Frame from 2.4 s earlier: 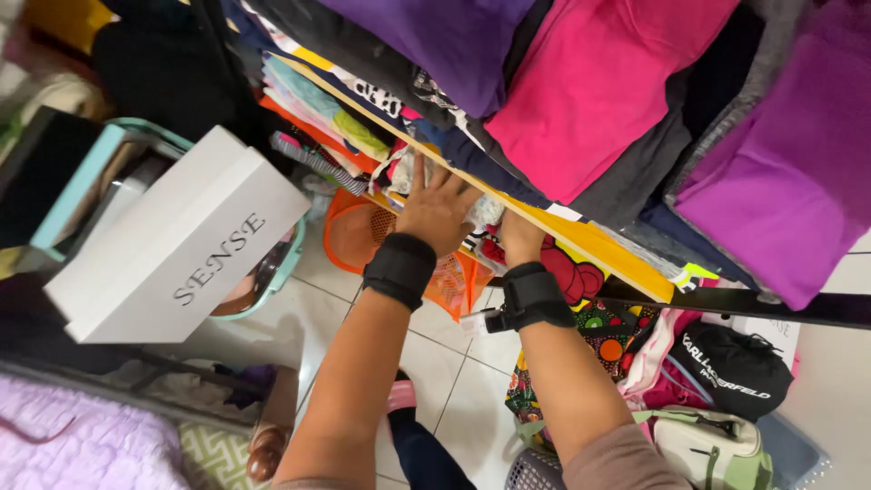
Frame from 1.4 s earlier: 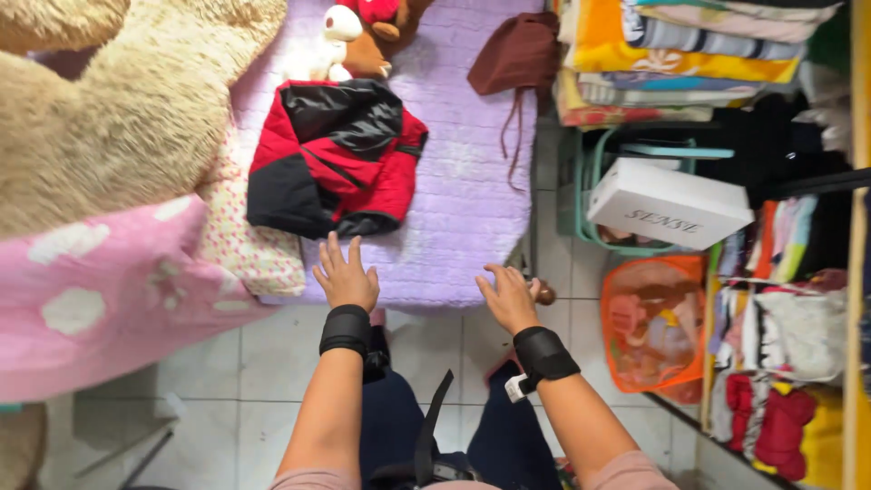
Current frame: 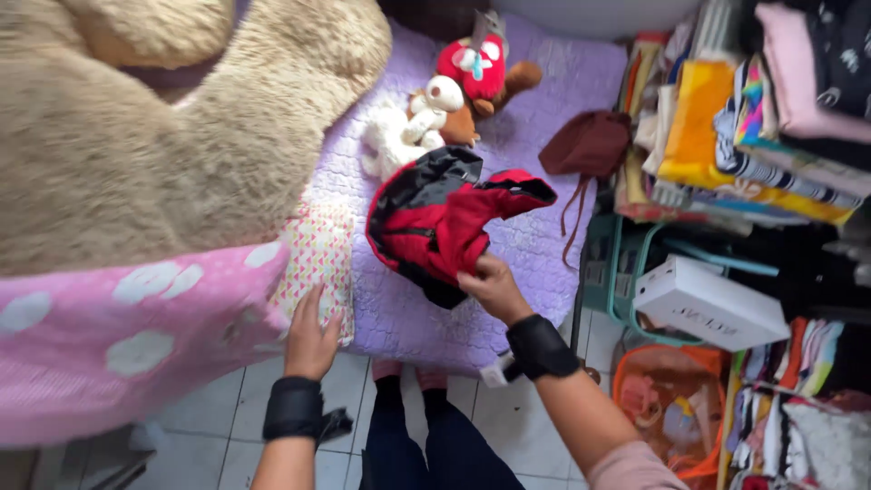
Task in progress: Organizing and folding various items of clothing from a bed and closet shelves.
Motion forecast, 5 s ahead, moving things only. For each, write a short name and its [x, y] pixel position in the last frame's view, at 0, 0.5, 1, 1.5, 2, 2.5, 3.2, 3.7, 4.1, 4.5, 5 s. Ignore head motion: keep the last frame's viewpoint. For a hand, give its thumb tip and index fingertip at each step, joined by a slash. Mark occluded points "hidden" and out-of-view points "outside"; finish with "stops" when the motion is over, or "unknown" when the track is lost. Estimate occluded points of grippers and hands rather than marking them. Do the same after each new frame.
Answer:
red and black zip vest: [442, 222] [430, 344] outside outside outside outside outside stops
left hand: [338, 314]/[319, 283] [360, 358]/[347, 317] outside outside outside outside unknown
right hand: [463, 269]/[459, 263] [481, 348]/[454, 299] outside outside outside outside unknown

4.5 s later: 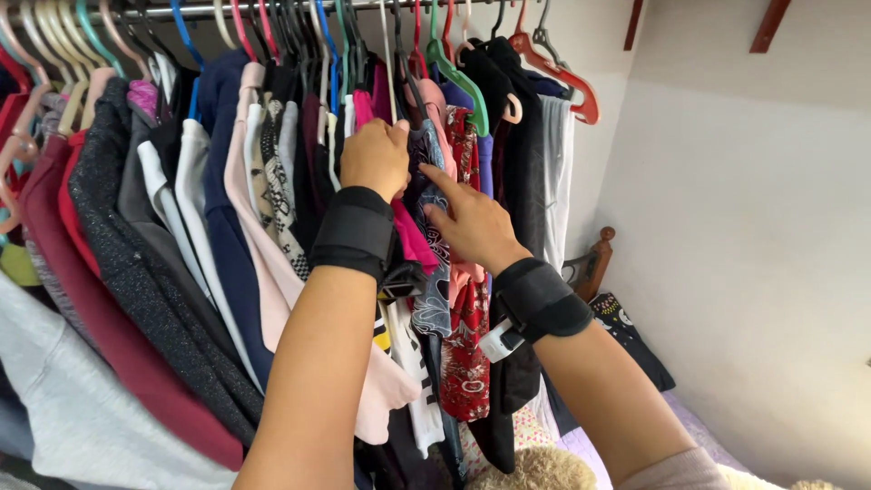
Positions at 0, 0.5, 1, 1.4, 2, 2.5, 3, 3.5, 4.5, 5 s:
white plastic hanger: [391, 93] [389, 109] [386, 290] [450, 385] [365, 428] [377, 454] outside outside [553, 477] [464, 486]
left hand: [400, 119]/[395, 142] [400, 142]/[396, 159] [382, 440]/[394, 437] [392, 485]/[385, 431] [344, 482]/[349, 471] outside outside outside [498, 478]/[508, 478] [406, 476]/[415, 476]
right hand: [427, 212]/[424, 162] [429, 224]/[432, 166] [437, 322]/[454, 264] [452, 432]/[442, 440] [429, 478]/[426, 455] outside/[445, 483] outside [495, 478]/[497, 486] outside outside

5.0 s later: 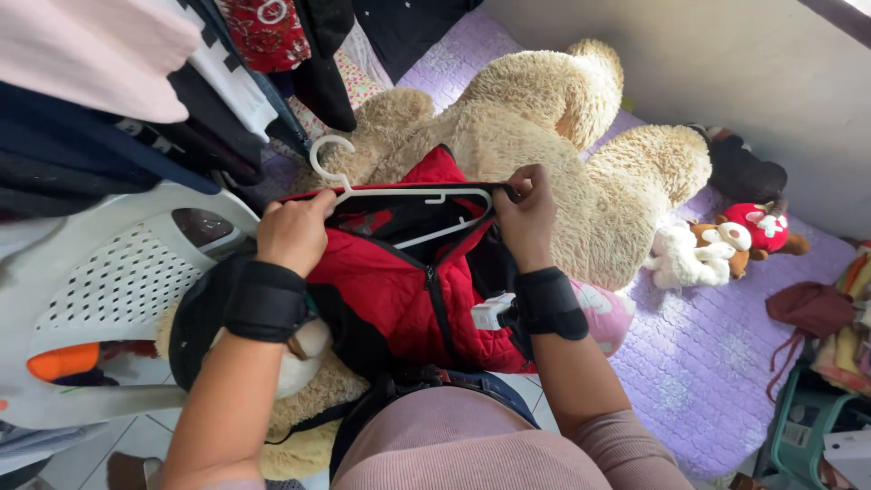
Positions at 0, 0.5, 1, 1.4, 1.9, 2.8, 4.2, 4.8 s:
red and black zip vest: [415, 279] [394, 289] [409, 289] [410, 265] [422, 257] [404, 275] outside outside
white plastic hanger: [388, 201] [322, 198] [343, 191] [354, 137] [369, 136] [349, 130] hidden hidden
left hand: [323, 210]/[331, 208] [296, 217]/[299, 219] [322, 241]/[294, 230] [284, 190]/[286, 190] [411, 266]/[400, 266] [290, 242]/[257, 162] outside outside
right hand: [501, 190]/[514, 182] [414, 223]/[406, 199] [426, 178]/[424, 164] [438, 134]/[438, 118] [443, 135]/[445, 123] [433, 121]/[430, 105] outside outside

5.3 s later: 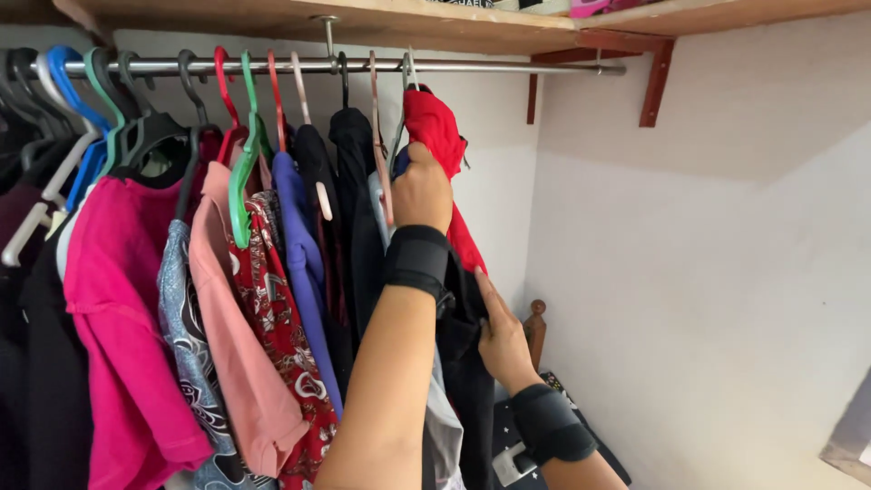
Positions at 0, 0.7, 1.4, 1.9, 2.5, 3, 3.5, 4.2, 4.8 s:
red and black zip vest: [460, 238] [465, 308] hidden hidden hidden hidden hidden hidden hidden
left hand: [425, 164]/[420, 164] outside/[540, 451] outside outside outside outside outside unknown
right hand: [488, 322]/[482, 266] outside/[600, 447] outside unknown

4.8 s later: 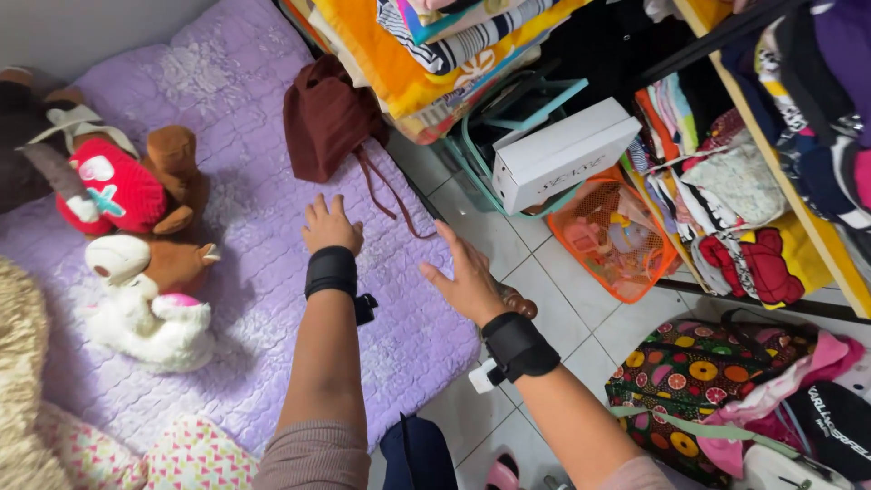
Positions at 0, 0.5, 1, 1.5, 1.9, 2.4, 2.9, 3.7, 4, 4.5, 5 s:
maroon drawstring shorts: [329, 120] [351, 123] [457, 253] [502, 309] [553, 270] [748, 254] [747, 255] [606, 290] [648, 276] [689, 272] [654, 293]
left hand: [359, 225]/[337, 194] [385, 199]/[363, 178] [439, 410]/[443, 368] [449, 404]/[435, 355] [587, 316]/[588, 285] [821, 263]/[840, 253] [776, 260]/[788, 202] [748, 217]/[771, 194] [742, 249]/[761, 219] [741, 342]/[829, 271] [746, 349]/[820, 285]
right hand: [423, 266]/[441, 219] [441, 279]/[447, 245] [455, 304]/[454, 250] [559, 348]/[559, 293] [728, 323]/[756, 291] outside outside [729, 408]/[728, 397] [763, 300]/[847, 241] [788, 259]/[832, 249] [698, 366]/[793, 291]

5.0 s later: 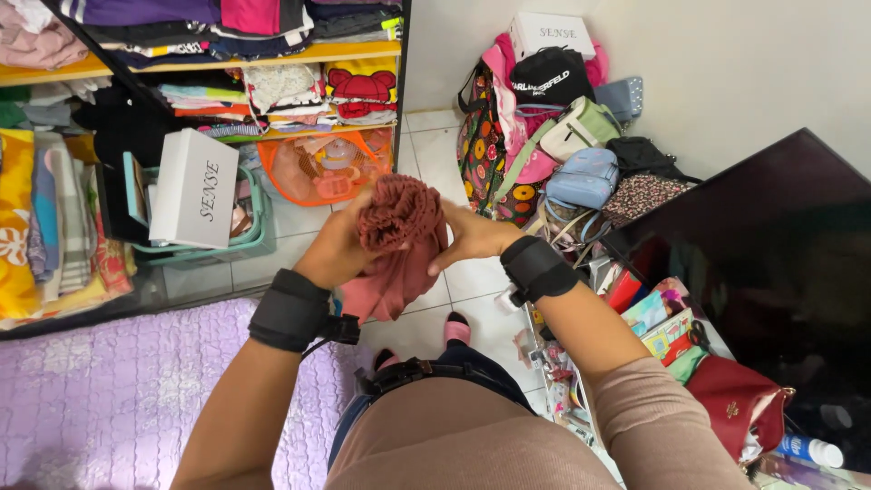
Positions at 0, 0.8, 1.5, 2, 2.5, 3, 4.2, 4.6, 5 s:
maroon drawstring shorts: [397, 245] [419, 276] [428, 252] [406, 241] [412, 161] [441, 99] outside [366, 111] [352, 91]
left hand: [398, 252]/[395, 189] [413, 254]/[406, 219] [410, 205]/[402, 199] [369, 212]/[367, 212] [365, 221]/[349, 198] [375, 142]/[374, 145] outside [343, 117]/[313, 74] [335, 93]/[300, 47]
right hand: [430, 269]/[420, 191] [412, 237]/[409, 244] [483, 225]/[432, 232] [428, 224]/[431, 193] [450, 144]/[447, 116] [482, 66]/[472, 40] unknown

